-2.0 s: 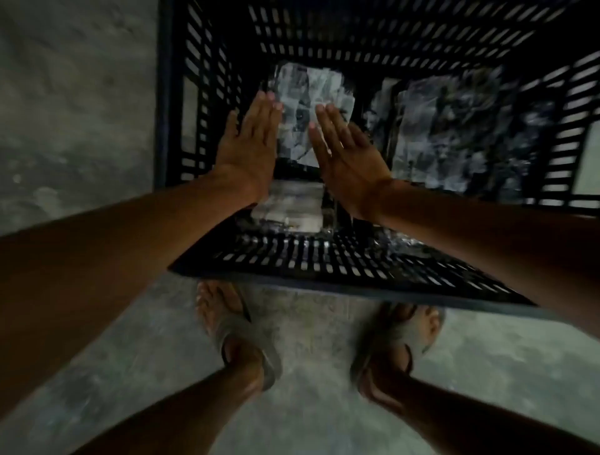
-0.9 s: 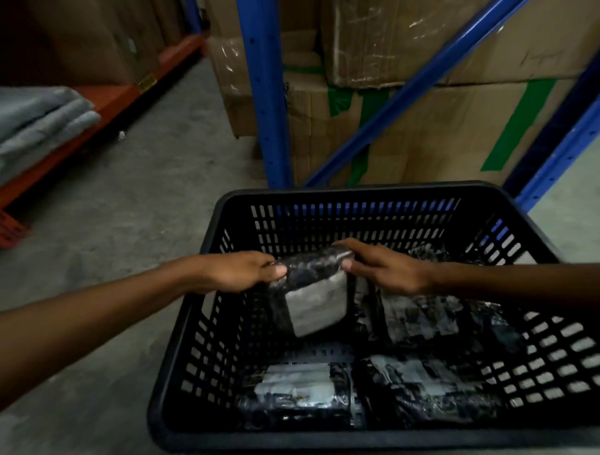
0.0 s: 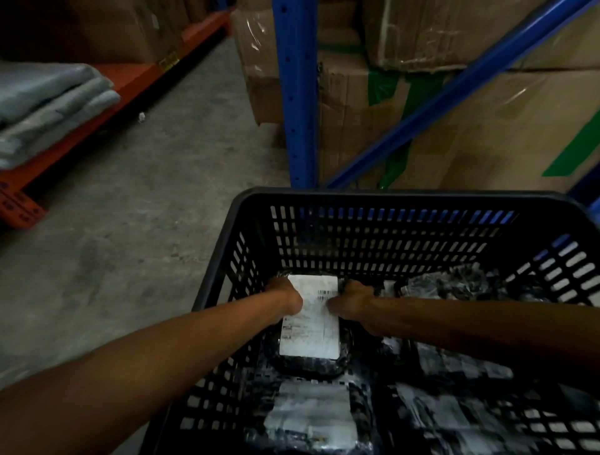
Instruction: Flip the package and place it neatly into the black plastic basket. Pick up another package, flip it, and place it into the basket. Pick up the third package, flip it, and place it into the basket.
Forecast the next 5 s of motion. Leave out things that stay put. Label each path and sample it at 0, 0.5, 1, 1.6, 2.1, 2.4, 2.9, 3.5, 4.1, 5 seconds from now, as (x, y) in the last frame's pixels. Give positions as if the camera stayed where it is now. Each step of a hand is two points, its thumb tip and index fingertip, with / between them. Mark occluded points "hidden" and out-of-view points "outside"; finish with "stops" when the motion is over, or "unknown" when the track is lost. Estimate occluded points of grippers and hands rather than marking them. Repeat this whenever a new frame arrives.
black wrapped package with white label: (310, 319) (305, 390) (305, 390) (305, 390) hidden hidden hidden hidden hidden hidden
black wrapped package with white label: (311, 416) (311, 416) (315, 411) (344, 295) (315, 321) (332, 343) (332, 343) (332, 343) hidden hidden
black wrapped package with white label: (455, 328) (455, 328) (455, 328) (455, 328) (455, 328) (455, 328) (465, 324) (321, 287) (303, 292) (303, 292)

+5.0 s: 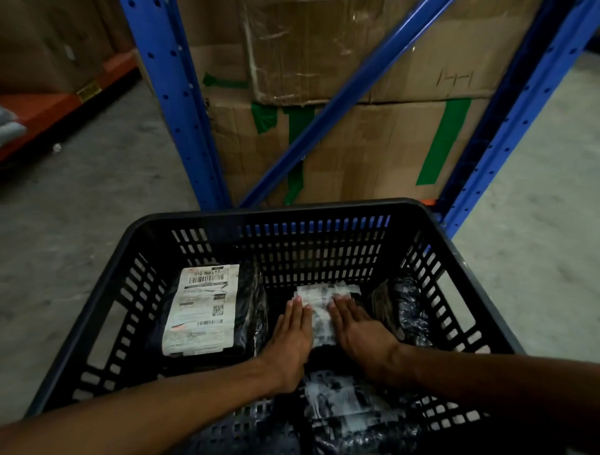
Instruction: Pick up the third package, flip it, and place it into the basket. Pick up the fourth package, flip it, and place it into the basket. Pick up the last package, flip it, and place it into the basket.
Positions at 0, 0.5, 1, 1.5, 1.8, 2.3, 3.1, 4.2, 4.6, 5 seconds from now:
black wrapped package with white label: (326, 316) (327, 315) (320, 323) (315, 326) (316, 332) (316, 332) hidden hidden hidden hidden
black wrapped package with white label: (354, 409) (354, 409) (354, 409) (354, 409) (354, 409) (354, 416) (325, 314) (312, 337) stops
black wrapped package with white label: (403, 311) (403, 311) (403, 311) (403, 311) (403, 311) (403, 311) (403, 311) (403, 311) (400, 332) (380, 296)
left hand: (294, 357)/(303, 303) (290, 244)/(287, 271) (302, 299)/(284, 293) (304, 324)/(290, 286) (294, 447)/(318, 371) (315, 436)/(330, 399) (304, 292)/(293, 304) (409, 406)/(400, 384) (404, 368)/(390, 369) (342, 344)/(329, 309)
right hand: (347, 337)/(329, 299) (345, 273)/(346, 269) (328, 298)/(340, 271) (333, 310)/(333, 266) (383, 419)/(350, 377) (387, 408)/(384, 403) (337, 298)/(335, 290) (409, 346)/(390, 335) (417, 344)/(394, 334) (390, 232)/(367, 234)

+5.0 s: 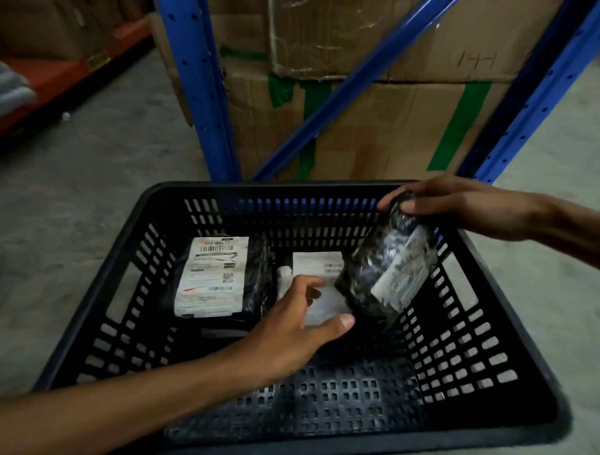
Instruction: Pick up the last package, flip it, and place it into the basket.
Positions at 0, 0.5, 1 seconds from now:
black wrapped package with white label: (392, 265) (330, 237) (319, 265)
left hand: (349, 312)/(337, 282) (286, 229)/(290, 235) (302, 266)/(279, 236)
right hand: (403, 209)/(379, 211) (347, 210)/(343, 217) (343, 231)/(348, 232)

